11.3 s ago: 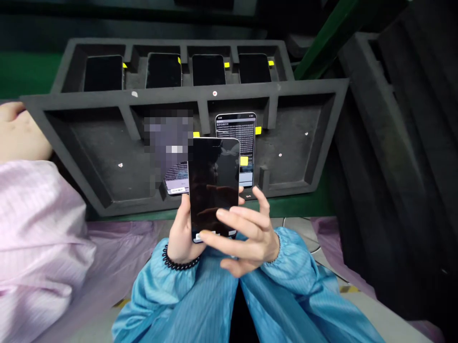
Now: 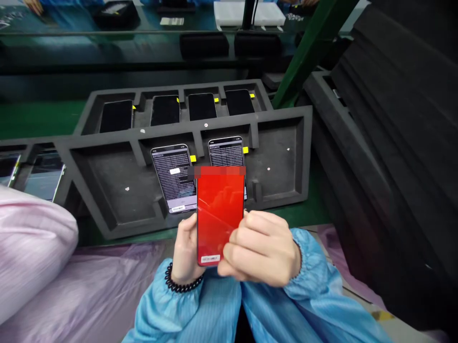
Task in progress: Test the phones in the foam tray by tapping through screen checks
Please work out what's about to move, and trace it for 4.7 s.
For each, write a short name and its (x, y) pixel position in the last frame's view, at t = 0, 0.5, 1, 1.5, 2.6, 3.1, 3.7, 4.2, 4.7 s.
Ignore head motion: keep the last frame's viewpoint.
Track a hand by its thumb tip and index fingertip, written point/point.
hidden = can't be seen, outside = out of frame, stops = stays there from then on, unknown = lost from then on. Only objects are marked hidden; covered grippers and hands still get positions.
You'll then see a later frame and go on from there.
smartphone with test screens: (220, 217) (213, 213) (204, 205) (205, 205) (204, 209) stops
left hand: (200, 209)/(215, 216) (193, 205)/(223, 205) (184, 204)/(206, 194) (184, 206)/(205, 195) (183, 206)/(213, 198) stops
right hand: (210, 265)/(232, 258) (258, 211)/(245, 182) (210, 286)/(197, 259) (216, 284)/(197, 258) (222, 286)/(199, 260) (220, 284)/(197, 259) (221, 288)/(198, 260) (221, 287)/(198, 262) (218, 287)/(197, 262)

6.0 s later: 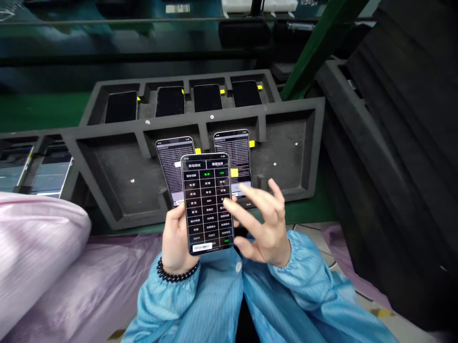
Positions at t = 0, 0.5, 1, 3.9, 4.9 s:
smartphone with test screens: (208, 203) (212, 205) (207, 202) (222, 220) (218, 208)
left hand: (186, 200)/(192, 203) (191, 199)/(204, 202) (187, 200)/(215, 191) (201, 210)/(231, 216) (200, 194)/(232, 196)
right hand: (238, 243)/(222, 205) (251, 230)/(251, 188) (221, 285)/(197, 253) (250, 267)/(250, 254) (228, 263)/(242, 254)

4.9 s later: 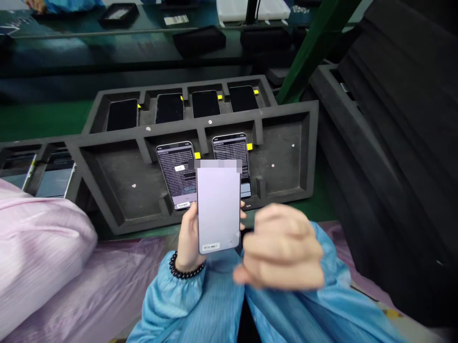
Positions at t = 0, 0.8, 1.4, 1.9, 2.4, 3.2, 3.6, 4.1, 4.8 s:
smartphone with test screens: (218, 210) (229, 212) (229, 213) (227, 209) (215, 199) stops
left hand: (200, 197)/(231, 197) (212, 202)/(232, 193) (206, 203)/(225, 192) (201, 202)/(223, 190) (189, 197)/(209, 180) (190, 198)/(211, 182) stops
right hand: (228, 261)/(242, 253) (237, 159)/(217, 171) (236, 154)/(218, 168) (285, 164)/(242, 165) (239, 275)/(217, 245) (225, 269)/(208, 244) (227, 271)/(208, 246) (236, 272)/(211, 246) (238, 267)/(213, 236)

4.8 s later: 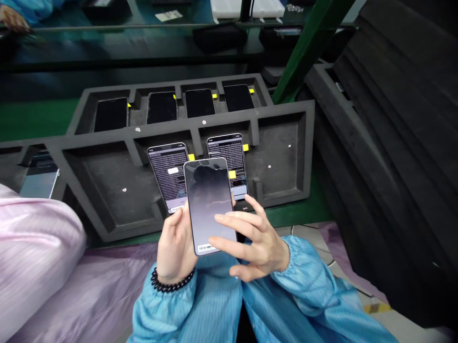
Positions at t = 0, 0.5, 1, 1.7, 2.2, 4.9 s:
smartphone with test screens: (210, 206) (211, 207) (212, 208) (155, 200) (115, 184) hidden
left hand: (184, 202)/(205, 186) (184, 203)/(205, 185) (185, 206)/(204, 186) (135, 210)/(154, 176) (71, 185)/(106, 165) unknown
right hand: (235, 276)/(208, 243) (234, 281)/(207, 246) (245, 236)/(237, 192) (256, 218)/(253, 182) (312, 175)/(329, 146) unknown

